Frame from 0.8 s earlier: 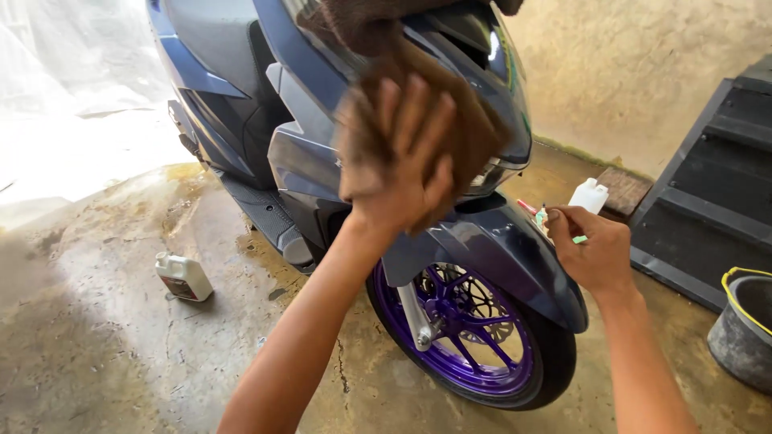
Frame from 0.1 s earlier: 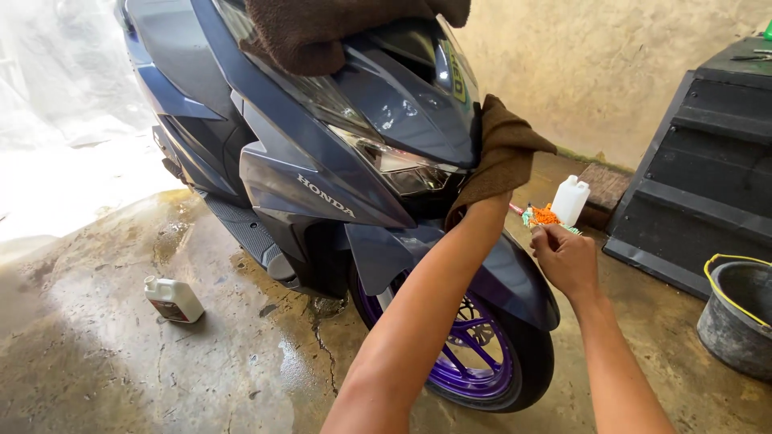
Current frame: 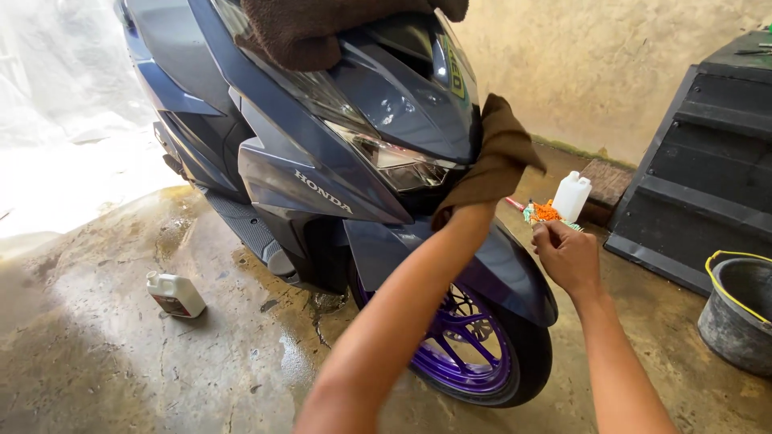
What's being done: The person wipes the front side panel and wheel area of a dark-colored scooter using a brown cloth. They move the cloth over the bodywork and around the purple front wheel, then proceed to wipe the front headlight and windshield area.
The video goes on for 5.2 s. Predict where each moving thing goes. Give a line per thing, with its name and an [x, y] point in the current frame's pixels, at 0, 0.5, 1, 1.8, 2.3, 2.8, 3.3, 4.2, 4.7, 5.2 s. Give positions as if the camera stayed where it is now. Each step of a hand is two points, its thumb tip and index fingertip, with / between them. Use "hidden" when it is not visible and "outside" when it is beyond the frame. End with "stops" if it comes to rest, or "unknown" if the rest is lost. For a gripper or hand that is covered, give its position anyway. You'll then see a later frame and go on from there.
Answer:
brown wiping cloth: [496, 157] [407, 173] [477, 152] [487, 151] [345, 128] [465, 143] [343, 190] [328, 216] [314, 215] [285, 175]
left hand: [477, 202]/[499, 175] [428, 213]/[444, 171] [499, 149]/[493, 137] [497, 108]/[488, 79] [403, 168]/[378, 100] [458, 184]/[486, 137] [392, 192]/[339, 171] [377, 219]/[315, 186] [339, 205]/[304, 189] [312, 167]/[298, 163]
right hand: [536, 231]/[533, 234] [540, 238]/[536, 236] [453, 251]/[470, 205] [447, 252]/[462, 204] [446, 251]/[465, 200] [446, 250]/[463, 206] [439, 254]/[459, 202] [432, 247]/[452, 201] [433, 247]/[452, 201] [426, 245]/[448, 200]

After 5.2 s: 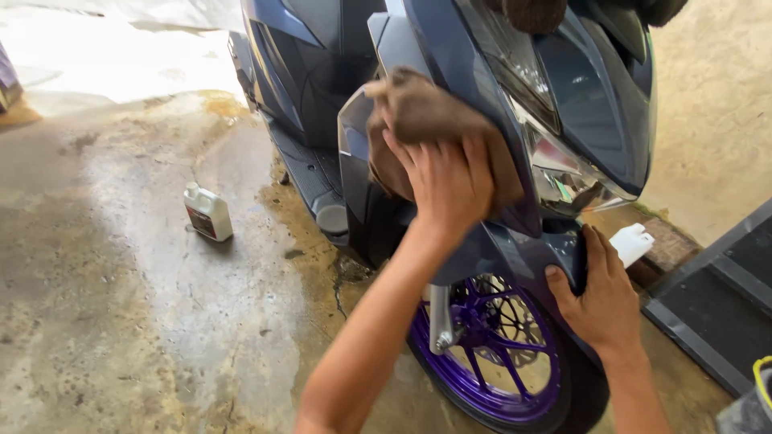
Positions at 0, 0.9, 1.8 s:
brown wiping cloth: [440, 142] [485, 224] [601, 297]
left hand: [483, 143]/[455, 132] [544, 245]/[501, 195] [636, 343]/[641, 313]
right hand: [552, 267]/[590, 225] [587, 258]/[597, 225] [620, 259]/[624, 243]

